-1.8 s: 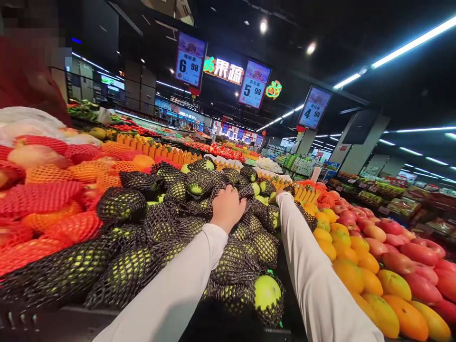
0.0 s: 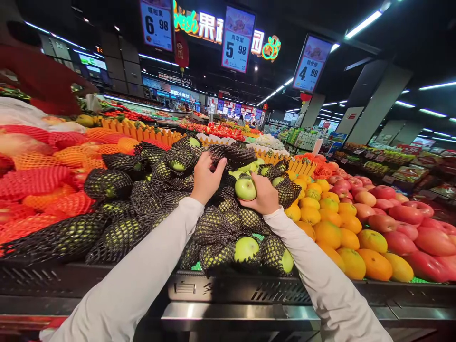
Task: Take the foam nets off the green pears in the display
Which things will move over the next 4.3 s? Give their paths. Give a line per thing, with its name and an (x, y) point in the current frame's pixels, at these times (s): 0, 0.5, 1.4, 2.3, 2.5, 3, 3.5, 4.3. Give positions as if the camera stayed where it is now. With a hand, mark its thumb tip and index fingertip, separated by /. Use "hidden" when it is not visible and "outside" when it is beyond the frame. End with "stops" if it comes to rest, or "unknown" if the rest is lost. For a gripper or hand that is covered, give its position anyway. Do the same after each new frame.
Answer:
round green fruit: (245, 188) (242, 182) (234, 170) (234, 172) (232, 169) (226, 165) (234, 177) (240, 186)
black foam net: (217, 156) (255, 189) (257, 191) (245, 194) (241, 194) (237, 191) (246, 187) (251, 194)
left hand: (227, 158)/(222, 166) (249, 186)/(246, 181) (243, 184)/(236, 162) (240, 183)/(236, 162) (237, 181)/(233, 161) (230, 171)/(219, 159) (238, 176)/(239, 170) (245, 188)/(243, 178)

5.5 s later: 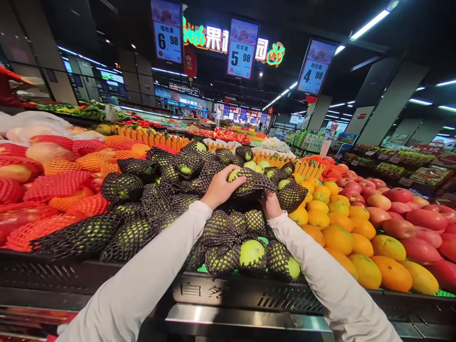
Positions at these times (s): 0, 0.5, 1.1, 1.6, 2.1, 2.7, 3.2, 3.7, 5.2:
round green fruit: (242, 181) (245, 186) (244, 187) (252, 191) (258, 187) (250, 189) (234, 169) (238, 172) (243, 200)
black foam net: (253, 184) (254, 189) (250, 190) (254, 192) (260, 186) (252, 188) (237, 170) (239, 172) (243, 200)
left hand: (245, 178)/(243, 173) (248, 177)/(249, 173) (238, 169)/(236, 173) (245, 178)/(242, 186) (242, 186)/(247, 178) (249, 203)/(256, 174) (244, 181)/(231, 156) (247, 185)/(234, 157) (222, 162)/(219, 156)
right hand: (256, 189)/(254, 186) (252, 194)/(251, 187) (254, 193)/(252, 181) (262, 192)/(257, 177) unknown

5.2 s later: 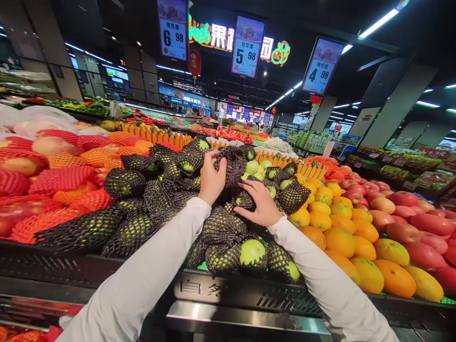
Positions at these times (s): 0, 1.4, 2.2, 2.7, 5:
black foam net: (231, 165) (250, 186) (250, 188) (246, 187) hidden
left hand: (225, 160)/(222, 154) (246, 168)/(244, 160) (248, 172)/(245, 164) (240, 173)/(238, 159) (249, 189)/(243, 191)
right hand: (235, 209)/(239, 186) (268, 183)/(264, 183) (260, 191)/(259, 203) (247, 200)/(242, 205) unknown

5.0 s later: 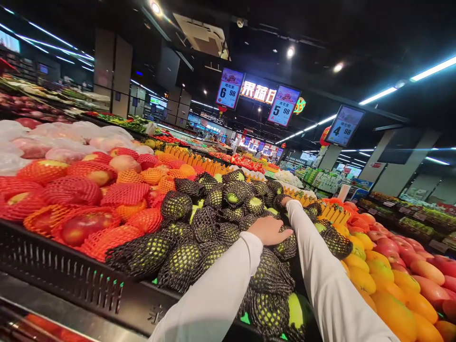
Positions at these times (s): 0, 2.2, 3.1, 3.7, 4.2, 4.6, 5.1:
round green fruit: hidden (302, 220) (299, 222) (279, 202) (290, 217) (285, 210) (293, 222)
black foam net: hidden (308, 243) (316, 243) (288, 202) (297, 220) (289, 211) (293, 223)
left hand: (294, 232)/(281, 231) (301, 222)/(297, 217) (306, 243)/(301, 210) (275, 199)/(274, 198) (291, 215)/(287, 207) (281, 208)/(276, 200) (296, 218)/(289, 208)

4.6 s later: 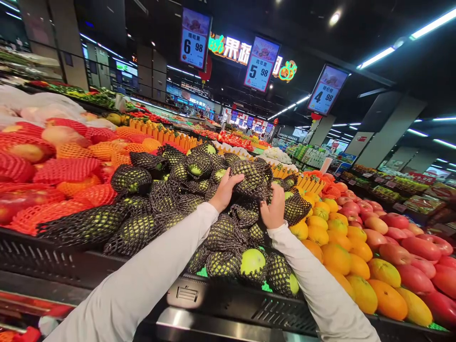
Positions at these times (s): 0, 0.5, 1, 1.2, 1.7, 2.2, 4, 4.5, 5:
round green fruit: (247, 179) (251, 189) (254, 187) (256, 186) (262, 189) (251, 181) hidden hidden hidden
black foam net: (252, 180) (251, 190) (254, 187) (256, 187) (260, 189) (251, 181) hidden hidden hidden
left hand: (241, 176)/(241, 170) (254, 184)/(252, 176) (257, 185)/(257, 171) (253, 178)/(259, 173) (249, 174)/(247, 181) (247, 174)/(246, 173) (232, 196)/(240, 185) (226, 180)/(220, 163) (225, 179)/(213, 161)
right hand: (266, 196)/(266, 184) (254, 204)/(258, 189) (255, 202)/(262, 182) (255, 201)/(265, 181) (254, 201)/(276, 183) (260, 197)/(268, 181) (245, 169)/(250, 171) (231, 176)/(235, 178) (235, 172)/(246, 168)

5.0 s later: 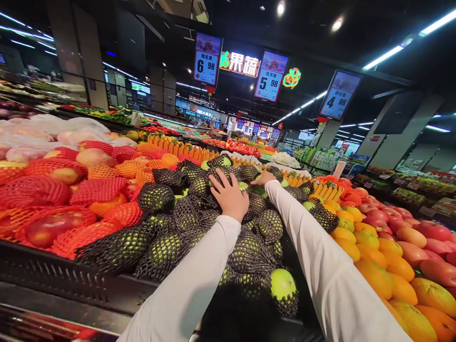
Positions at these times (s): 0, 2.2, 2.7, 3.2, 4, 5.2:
round green fruit: hidden hidden hidden (299, 205) (300, 208) (294, 224)
bunch of black foam nets: hidden outside outside outside (259, 182) (279, 193)
left hand: (244, 192)/(232, 174) outside outside outside (265, 199)/(263, 193) (278, 198)/(270, 196)

